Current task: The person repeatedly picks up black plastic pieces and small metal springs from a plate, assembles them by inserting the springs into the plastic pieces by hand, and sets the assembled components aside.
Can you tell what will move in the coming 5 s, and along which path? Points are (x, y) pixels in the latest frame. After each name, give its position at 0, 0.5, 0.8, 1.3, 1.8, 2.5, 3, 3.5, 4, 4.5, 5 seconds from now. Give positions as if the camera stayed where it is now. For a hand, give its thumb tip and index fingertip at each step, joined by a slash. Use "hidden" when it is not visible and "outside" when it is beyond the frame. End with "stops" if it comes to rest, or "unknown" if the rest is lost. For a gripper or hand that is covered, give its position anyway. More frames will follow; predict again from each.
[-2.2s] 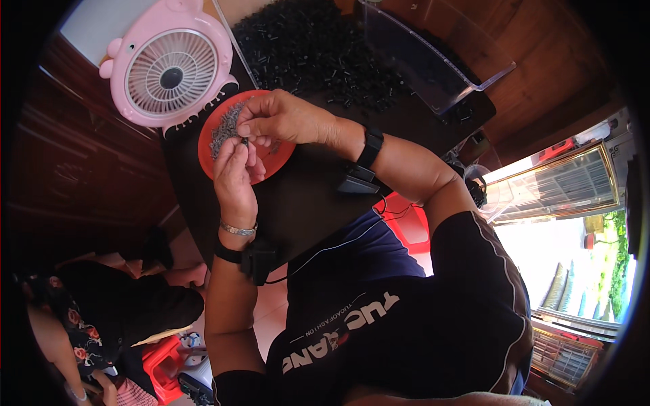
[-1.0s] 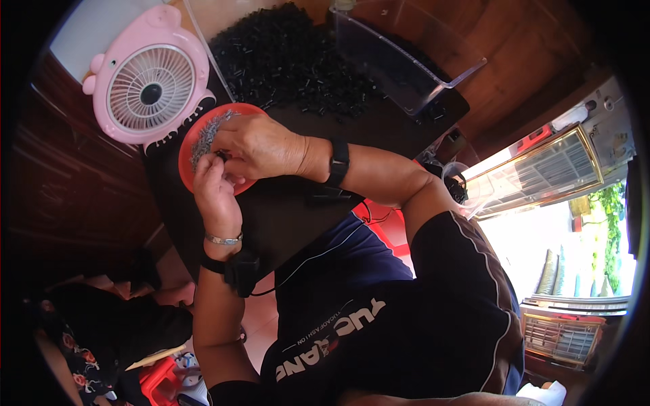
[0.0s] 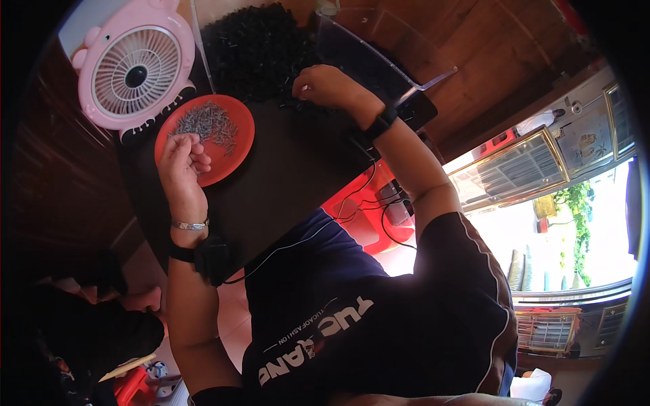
small black plastic piece: hidden hidden hidden (210, 133) (200, 141) (156, 141) (173, 139) (199, 139) (203, 140) (192, 141) (191, 139)
left hand: (183, 137)/(195, 138) (185, 138)/(196, 140) (190, 138)/(199, 140) (195, 138)/(206, 140) (194, 141)/(206, 145) (150, 145)/(160, 143) (168, 141)/(179, 143) (194, 140)/(205, 142) (197, 138)/(207, 141) (185, 141)/(197, 145) (182, 142)/(193, 138)
right hand: (302, 94)/(297, 94) (292, 99)/(289, 96) (278, 93)/(274, 90) (221, 132)/(205, 126) (209, 137)/(193, 135) (209, 153)/(203, 152) (206, 133)/(201, 128) (203, 129)/(198, 131) (204, 127)/(199, 129) (203, 128)/(196, 122) (202, 139)/(191, 136)

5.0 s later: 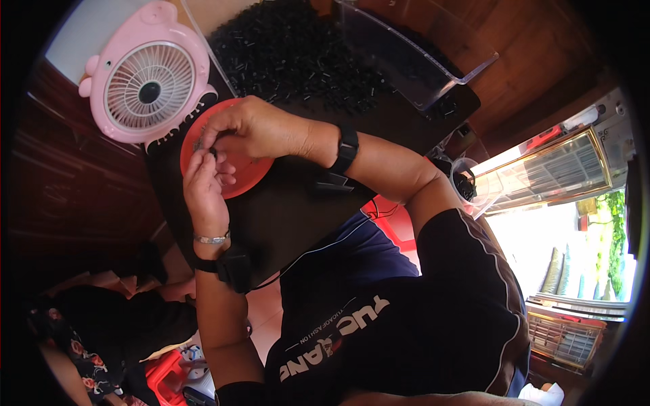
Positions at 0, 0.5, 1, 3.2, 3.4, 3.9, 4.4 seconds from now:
small black plastic piece: (212, 152) (190, 156) (202, 153) (222, 156) (226, 158) outside hidden
left hand: (204, 155)/(215, 148) (183, 159)/(194, 162) (196, 153)/(208, 157) (214, 157)/(224, 151) (217, 157)/(226, 154) (198, 156)/(206, 149) (204, 154)/(212, 151)
right hand: (223, 152)/(210, 150) (276, 86)/(268, 80) (323, 104)/(320, 100) (227, 173)/(216, 151) (232, 168)/(221, 153) (332, 5)/outside (310, 94)/(303, 92)

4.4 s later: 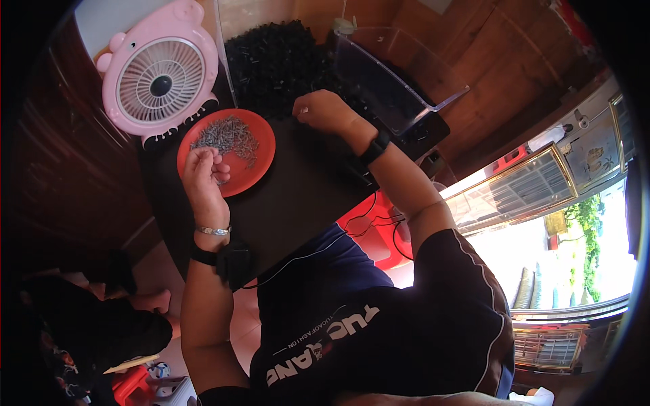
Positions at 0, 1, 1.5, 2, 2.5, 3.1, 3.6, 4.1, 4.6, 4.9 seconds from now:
small black plastic piece: hidden hidden hidden (233, 150) (212, 145) (206, 145) (179, 153) (196, 152) (229, 156) (221, 156)
left hand: (206, 151)/(213, 150) (208, 153)/(216, 153) (211, 151)/(218, 152) (225, 148)/(236, 155) (208, 147)/(215, 149) (199, 143)/(214, 143) (172, 151)/(183, 155) (188, 148)/(198, 154) (226, 153)/(229, 162) (215, 151)/(224, 160)
right hand: (303, 114)/(297, 111) (302, 115)/(292, 108) (292, 117)/(284, 103) (241, 148)/(232, 146) (222, 146)/(215, 138) (210, 153)/(205, 146) (227, 183)/(223, 180) (225, 147)/(220, 147) (221, 150)/(220, 151) (222, 153)/(219, 151)

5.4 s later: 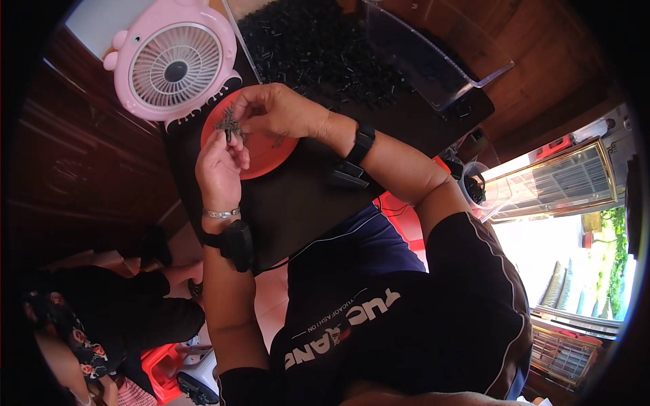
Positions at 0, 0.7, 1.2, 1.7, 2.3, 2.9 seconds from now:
left hand: (219, 132)/(231, 140) (223, 130)/(235, 139) (228, 129)/(240, 142) (210, 132)/(220, 137) (174, 131)/(180, 124) (163, 122)/(175, 108)
right hand: (241, 129)/(237, 122) (247, 137)/(240, 128) (246, 125)/(239, 121) (217, 130)/(208, 128) (189, 138)/(183, 130) (200, 71)/(196, 54)

